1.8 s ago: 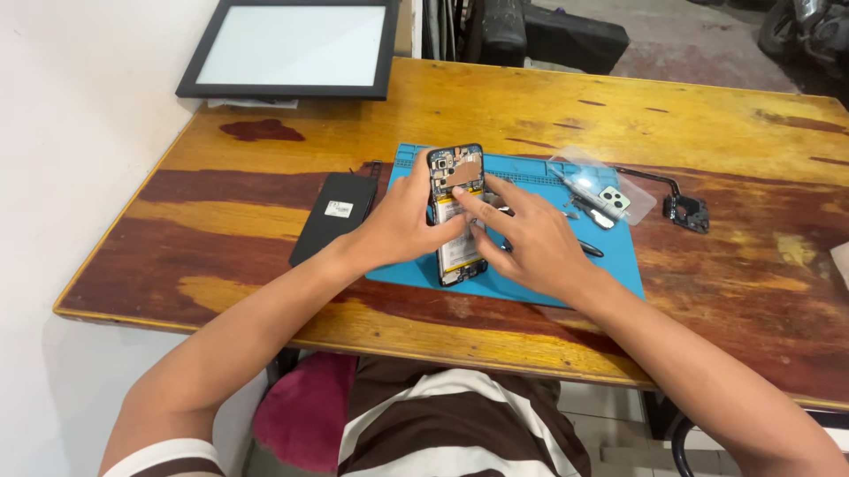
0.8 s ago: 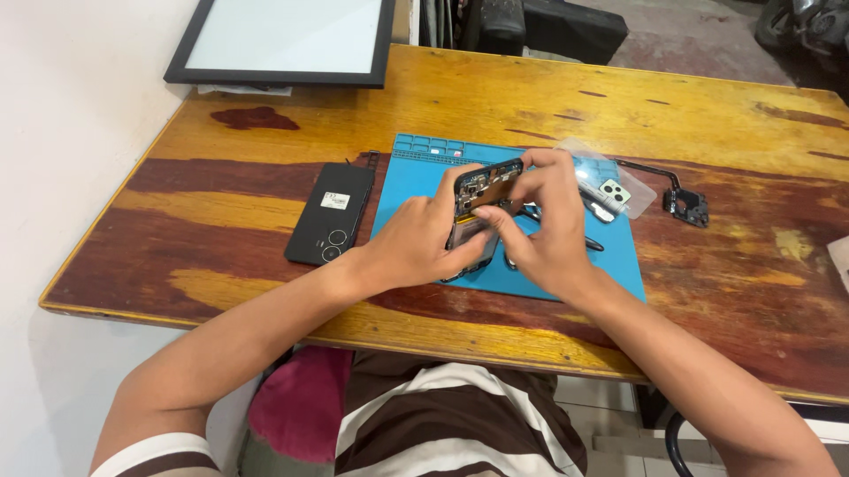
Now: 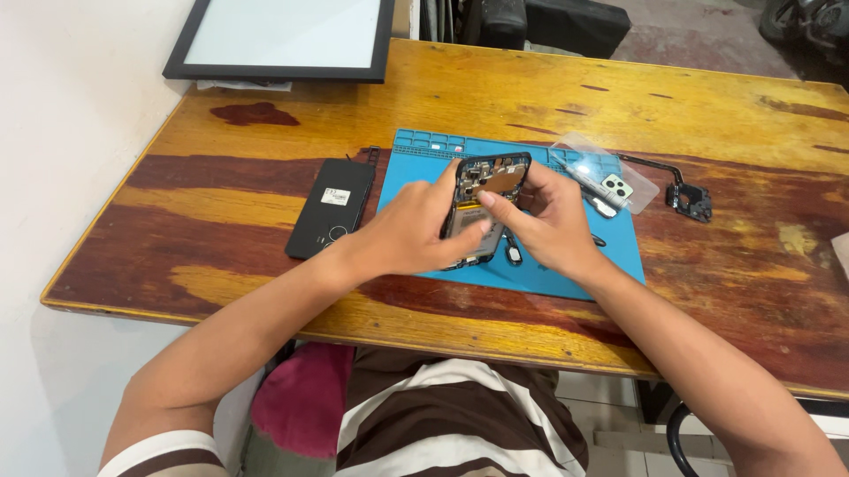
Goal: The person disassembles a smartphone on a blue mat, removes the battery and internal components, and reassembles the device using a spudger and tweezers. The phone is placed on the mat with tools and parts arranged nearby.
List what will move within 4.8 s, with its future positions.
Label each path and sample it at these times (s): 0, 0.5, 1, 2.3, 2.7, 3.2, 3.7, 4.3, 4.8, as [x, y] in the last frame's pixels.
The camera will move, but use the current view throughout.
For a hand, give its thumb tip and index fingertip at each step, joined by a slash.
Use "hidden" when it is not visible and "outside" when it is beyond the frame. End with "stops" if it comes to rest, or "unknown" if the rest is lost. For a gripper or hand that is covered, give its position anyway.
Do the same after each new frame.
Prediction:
opened smartphone chassis: [483, 211] [478, 209] [482, 209] [484, 192] [484, 191] [479, 189] [493, 191] [494, 190] [493, 199]
white phone battery with yellow edges: [475, 231] [473, 230] [477, 230] [477, 214] [476, 213] [472, 210] [486, 211] [489, 203] [489, 215]
left hand: [482, 226]/[472, 159] [464, 209]/[479, 141] [466, 211]/[477, 141] [467, 187]/[457, 178] [469, 184]/[460, 178] [467, 202]/[461, 176] [486, 202]/[474, 183] [495, 206]/[484, 184] [487, 209]/[472, 195]
right hand: [486, 200]/[483, 181] [485, 197]/[480, 178] [486, 199]/[482, 178] [486, 187]/[480, 169] [488, 187]/[482, 169] [485, 178]/[479, 164] [495, 176]/[492, 162] [493, 178]/[508, 147] [505, 183]/[508, 143]

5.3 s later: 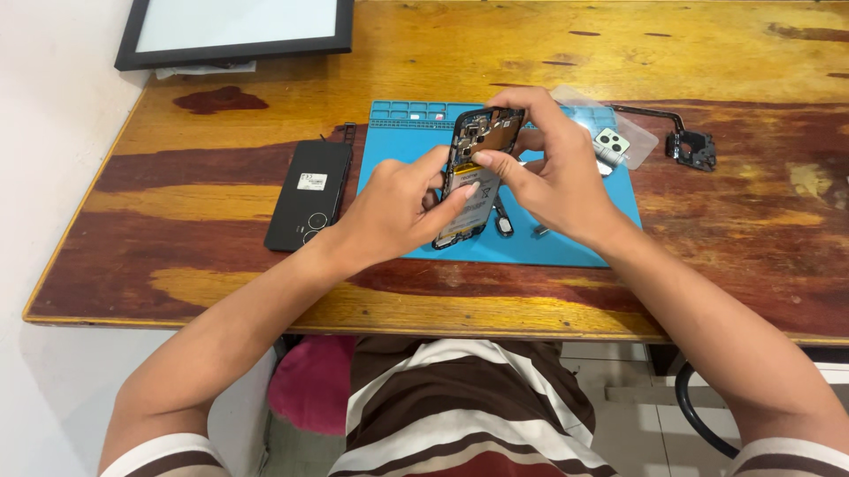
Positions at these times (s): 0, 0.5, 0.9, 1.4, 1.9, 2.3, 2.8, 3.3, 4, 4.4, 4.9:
opened smartphone chassis: [476, 176] [472, 173] [468, 175] [476, 174] [470, 170] [439, 144] [435, 170] [441, 178] [445, 182] [421, 190] [390, 174]
white phone battery with yellow edges: [470, 200] [466, 198] [462, 199] [469, 198] [465, 197] [454, 169] [457, 194] [464, 201] [470, 207] [431, 215] [398, 190]
thin metal spudger: hidden hidden hidden hidden hidden [546, 165] [546, 165] [546, 165] [546, 165] [546, 165] [520, 168]
left hand: [471, 194]/[454, 176] [469, 190]/[451, 176] [466, 192]/[446, 175] [475, 201]/[458, 173] [463, 186]/[450, 167] [438, 161]/[433, 113] [368, 166]/[398, 79] [367, 178]/[408, 99] [422, 191]/[432, 96] [387, 143]/[427, 98] [341, 94]/[393, 77]
right hand: [481, 156]/[492, 107] [479, 156]/[484, 98] [474, 159]/[486, 95] [479, 156]/[491, 111] [471, 149]/[484, 95] [444, 226]/[440, 130] [455, 239]/[430, 160] [479, 245]/[433, 169] [460, 251]/[451, 161] [447, 259]/[445, 162] [534, 174]/[532, 155]

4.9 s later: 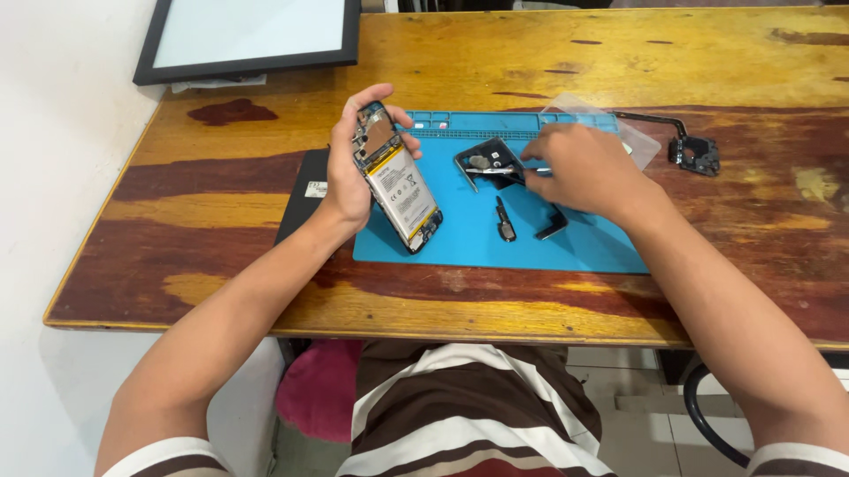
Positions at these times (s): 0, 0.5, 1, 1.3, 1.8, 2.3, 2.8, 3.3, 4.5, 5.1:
opened smartphone chassis: [394, 178] [396, 174] [395, 171] [398, 172] [408, 170] [408, 172] [405, 176] [402, 176] [406, 175] [419, 171]
white phone battery with yellow edges: [402, 192] [404, 190] [402, 187] [404, 189] [416, 189] [415, 190] [410, 190] [409, 188] [419, 187] [425, 189]
thin metal spudger: [517, 170] [489, 152] [478, 176] [476, 175] [488, 175] [489, 190] [467, 222] [460, 226] [463, 220] [486, 175]
left hand: [347, 104]/[396, 87] [344, 96]/[407, 87] [338, 91]/[409, 85] [343, 95]/[409, 82] [348, 98]/[427, 77] [351, 90]/[433, 76] [362, 82]/[420, 94] [362, 83]/[418, 97] [385, 104]/[398, 83] [373, 125]/[429, 84]
right hand: [531, 175]/[529, 157] [514, 159]/[516, 145] [496, 183]/[491, 167] [493, 180]/[492, 170] [490, 176]/[503, 169] [488, 190]/[508, 185] [473, 218]/[498, 227] [466, 224]/[493, 236] [468, 223]/[505, 228] [470, 193]/[498, 191]

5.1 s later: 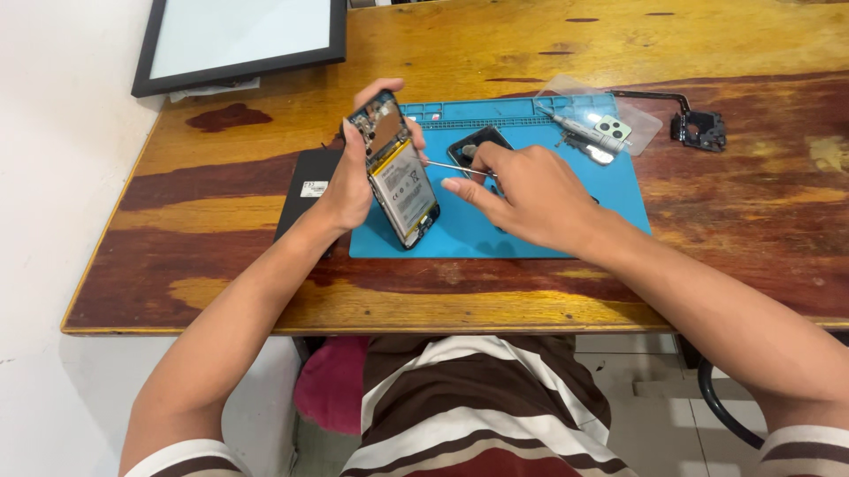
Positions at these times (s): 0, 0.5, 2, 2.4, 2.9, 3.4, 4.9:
thin metal spudger: [467, 170] [456, 173] [456, 147] [458, 139] [460, 142] [460, 144] [436, 205]
left hand: [342, 128]/[403, 83] [338, 152]/[414, 86] [342, 130]/[420, 90] [342, 136]/[424, 90] [345, 143]/[430, 96] [344, 140]/[434, 102] [383, 146]/[435, 126]
right hand: [451, 188]/[483, 184] [447, 193]/[454, 165] [468, 153]/[475, 152] [473, 144]/[479, 139] [476, 147]/[491, 141] [466, 153]/[487, 146] [438, 217]/[406, 152]

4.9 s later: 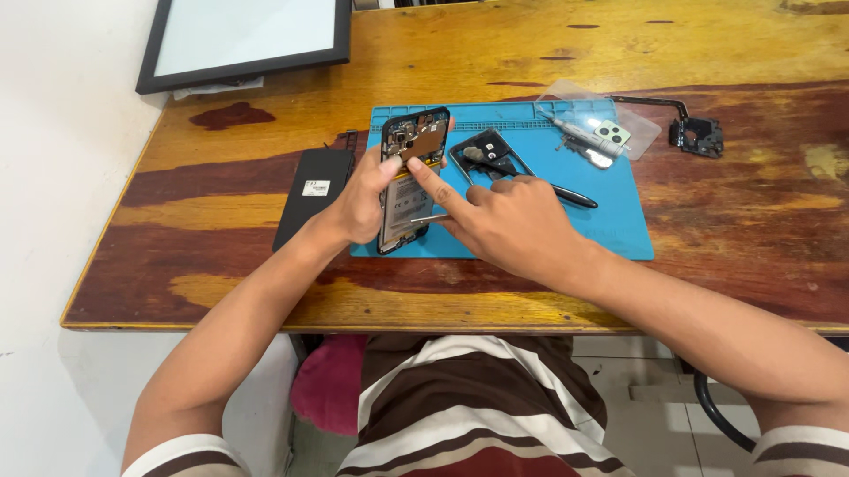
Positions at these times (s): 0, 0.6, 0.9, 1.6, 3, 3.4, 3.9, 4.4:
opened smartphone chassis: [410, 180] [406, 172] [405, 176] [403, 167] [376, 162] [377, 170] [382, 166] [394, 170]
white phone battery with yellow edges: [407, 204] [404, 195] [402, 202] [417, 210] [448, 185] stops
thin metal spudger: [443, 217] [445, 205] [457, 187] [448, 168] [387, 301] [393, 274] [430, 193] [445, 187]
orange flex cable: hidden hidden hidden hidden [355, 288] [364, 283] [406, 170] [422, 184]
left hand: [392, 159]/[443, 139] [413, 175]/[436, 145] [419, 182]/[440, 122] [386, 123]/[442, 144] [346, 102]/[416, 117] [347, 115]/[416, 134] [357, 116]/[382, 97] [377, 151]/[396, 113]
right hand: [444, 230]/[414, 165] [451, 215]/[438, 140] [454, 199]/[440, 136] [457, 179]/[462, 164] [411, 302]/[358, 272] [405, 279]/[385, 261] [424, 213]/[429, 203] [428, 190]/[430, 205]

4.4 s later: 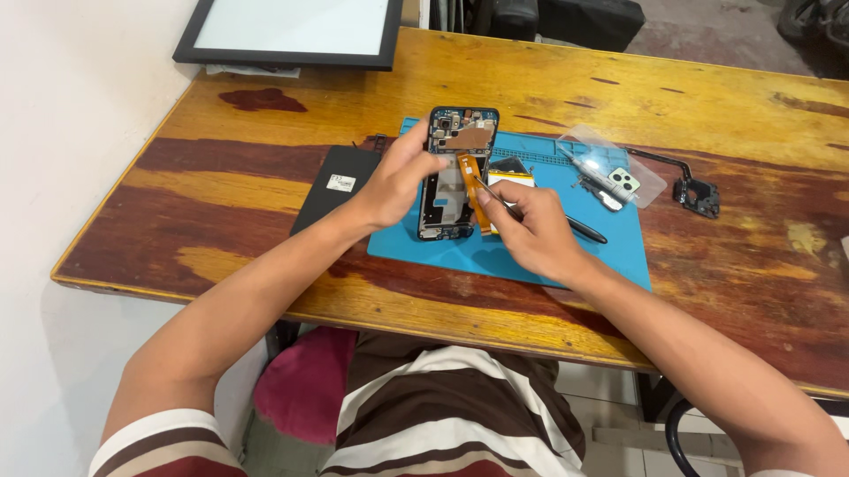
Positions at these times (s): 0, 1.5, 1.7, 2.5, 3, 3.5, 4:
thin metal spudger: [496, 196] [468, 242] [466, 246] [471, 230] [484, 217] stops
orange flex cable: [475, 191] [460, 190] [455, 190] [455, 192] [466, 193] [470, 194] [463, 194]
left hand: [446, 154]/[466, 122] [465, 161]/[463, 130] [464, 159]/[463, 128] [462, 157]/[463, 132] [471, 168]/[473, 130] [471, 173]/[474, 130] [468, 165]/[473, 130]
right hand: [481, 197]/[478, 211] [490, 249]/[465, 227] [485, 252]/[457, 229] [484, 239]/[461, 177] [492, 224]/[477, 151] stops

